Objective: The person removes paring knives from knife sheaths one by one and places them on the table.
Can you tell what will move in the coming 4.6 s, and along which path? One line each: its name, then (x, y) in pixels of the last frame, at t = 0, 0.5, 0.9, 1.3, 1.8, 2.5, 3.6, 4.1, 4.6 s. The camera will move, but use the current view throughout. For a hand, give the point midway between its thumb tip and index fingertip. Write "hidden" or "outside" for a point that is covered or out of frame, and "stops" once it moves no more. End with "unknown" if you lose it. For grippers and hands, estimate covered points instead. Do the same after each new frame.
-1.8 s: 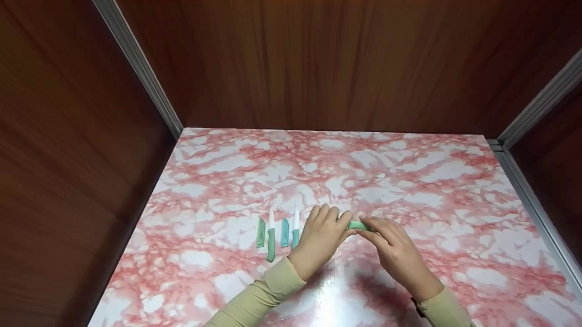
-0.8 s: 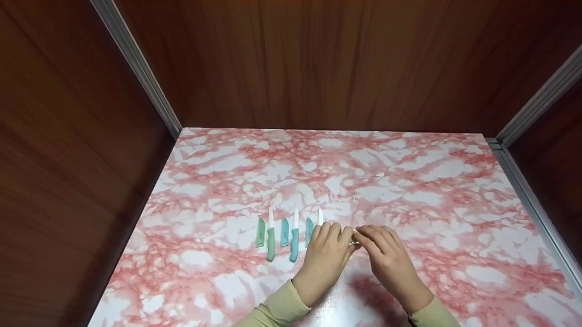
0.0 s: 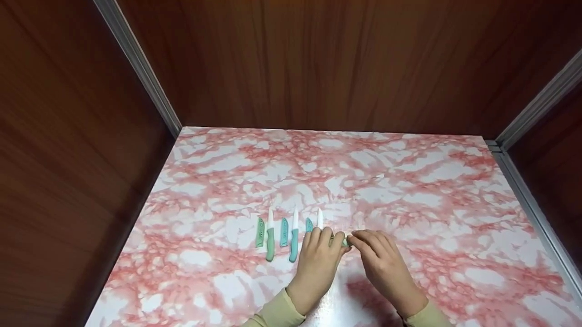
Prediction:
green knife sheath: (340, 241) (338, 240) (338, 240) (337, 241) (334, 241) (330, 240) (324, 240) (321, 240) (318, 240)
left hand: (350, 243) (350, 242) (351, 243) (350, 243) (350, 242) (347, 242) (343, 242) (340, 242) (336, 241)

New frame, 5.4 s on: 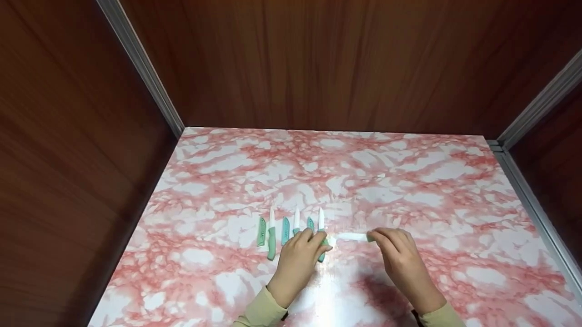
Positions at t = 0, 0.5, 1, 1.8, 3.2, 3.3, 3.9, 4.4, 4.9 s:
green-handled paring knife: (368, 237) (364, 238) (361, 240) (354, 241) (334, 247) (332, 247) (302, 240) (270, 236) (250, 232)
green knife sheath: (320, 242) (320, 243) (319, 246) (318, 251) (305, 248) (299, 247) (245, 235) (231, 234) (227, 233)
left hand: (333, 242) (328, 239) (327, 244) (332, 249) (310, 238) (303, 236) (250, 226) (235, 226) (230, 226)
right hand: (376, 235) (370, 236) (365, 240) (356, 241) (337, 240) (334, 239) (305, 232) (274, 229) (256, 225)

